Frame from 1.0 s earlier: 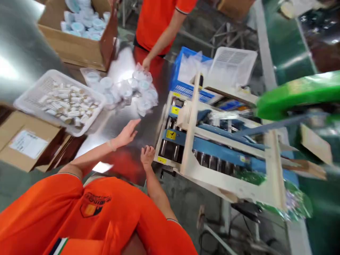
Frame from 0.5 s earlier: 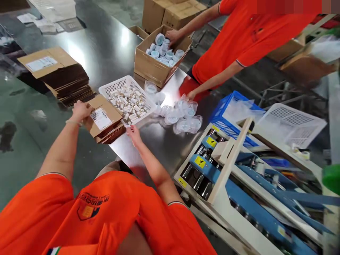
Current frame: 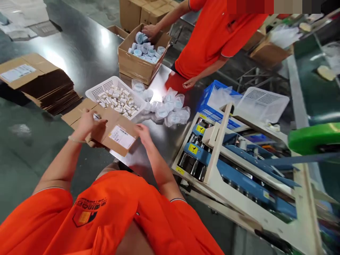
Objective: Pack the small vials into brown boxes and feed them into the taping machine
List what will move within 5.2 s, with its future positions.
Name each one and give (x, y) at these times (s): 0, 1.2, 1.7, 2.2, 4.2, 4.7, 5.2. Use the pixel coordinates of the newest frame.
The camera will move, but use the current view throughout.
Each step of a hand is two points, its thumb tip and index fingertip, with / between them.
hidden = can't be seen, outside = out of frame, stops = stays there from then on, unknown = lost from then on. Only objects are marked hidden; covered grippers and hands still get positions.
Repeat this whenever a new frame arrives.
small brown cardboard box: (114, 131) (154, 149) (151, 145) (146, 136) (142, 142) (152, 144) (154, 145)
small white vial with gold cap: hidden hidden hidden hidden hidden (139, 110) (143, 122)
left hand: (107, 119)/(98, 116) (145, 145)/(144, 141) (149, 146)/(148, 138) (138, 146)/(140, 132) (151, 152)/(151, 154) (150, 154)/(149, 154) (150, 154)/(151, 152)
right hand: (132, 127)/(134, 127) (147, 147)/(145, 151) (142, 150)/(153, 137) (147, 140)/(149, 140) unknown

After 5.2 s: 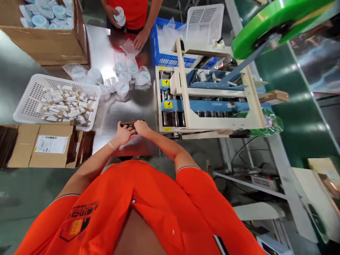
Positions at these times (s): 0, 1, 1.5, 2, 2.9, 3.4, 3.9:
small brown cardboard box: (131, 127) (131, 128) (147, 104) (173, 88) hidden hidden hidden
small brown cardboard box: (42, 145) (42, 145) (42, 145) (48, 145) (57, 145) (131, 132) (133, 132)
small white vial with gold cap: (109, 112) (131, 127) hidden hidden hidden hidden hidden
left hand: (135, 135)/(136, 133) (128, 127)/(127, 122) (136, 120)/(129, 105) (170, 102)/(169, 87) (39, 146)/(36, 150) (118, 135)/(118, 134) (131, 124)/(127, 126)

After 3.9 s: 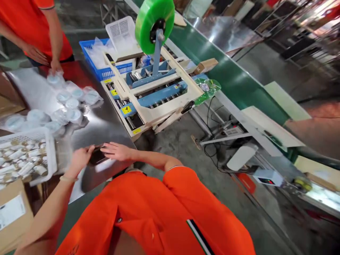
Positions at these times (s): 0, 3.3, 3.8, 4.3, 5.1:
small brown cardboard box: (99, 154) (83, 165) (88, 159) (94, 151) (93, 153)
small white vial with gold cap: hidden hidden (83, 145) (100, 147) (94, 151)
left hand: (94, 147)/(94, 150) (93, 163)/(96, 161) (97, 161)/(96, 161) (102, 154)/(100, 157) (91, 154)/(91, 150)
right hand: (110, 159)/(105, 159) (41, 160)/(33, 164) (78, 145)/(81, 144) (100, 138)/(100, 139) (103, 150)/(103, 150)

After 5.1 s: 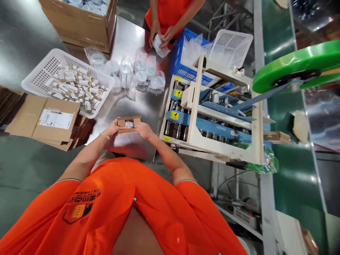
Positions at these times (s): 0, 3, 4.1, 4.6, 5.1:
small brown cardboard box: (129, 125) hidden (282, 136) stops
small brown cardboard box: (45, 119) (128, 130) (129, 125) (115, 123) (119, 123)
right hand: (135, 128)/(135, 128) (138, 135)/(133, 130) (125, 133)/(135, 120) (124, 122)/(126, 121) unknown

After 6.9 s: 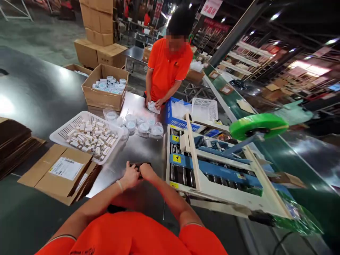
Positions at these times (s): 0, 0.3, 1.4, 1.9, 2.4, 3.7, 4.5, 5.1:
small brown cardboard box: (138, 170) (136, 168) (137, 170) (147, 155) (173, 145) hidden hidden hidden
small brown cardboard box: (57, 170) (57, 170) (57, 170) (57, 170) hidden (97, 159) (136, 180) (143, 177)
left hand: (142, 179)/(140, 177) (142, 178)/(139, 174) (136, 165)/(134, 163) (145, 159)/(140, 147) (173, 150)/(170, 137) (78, 169)/(68, 164) unknown

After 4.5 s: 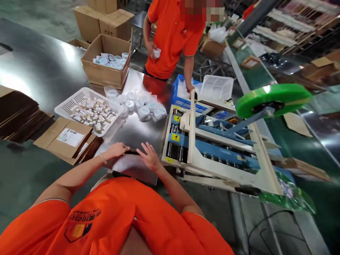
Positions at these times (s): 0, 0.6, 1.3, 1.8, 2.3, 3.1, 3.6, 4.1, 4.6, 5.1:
small brown cardboard box: (133, 152) (139, 149) (136, 145) (124, 141) (125, 141) (128, 139) (128, 140) (137, 144) (138, 145) (135, 144)
round white jar in plastic bag: (144, 113) (144, 113) (144, 113) (144, 113) (138, 111) (128, 141) hidden hidden hidden hidden
right hand: (141, 157)/(136, 152) (139, 148)/(137, 152) (135, 159)/(139, 142) (142, 120)/(144, 121) (138, 111)/(142, 109) (116, 126)/(115, 126) (110, 114)/(108, 114) (140, 146)/(138, 148) (141, 146)/(141, 146) (140, 150)/(139, 153)

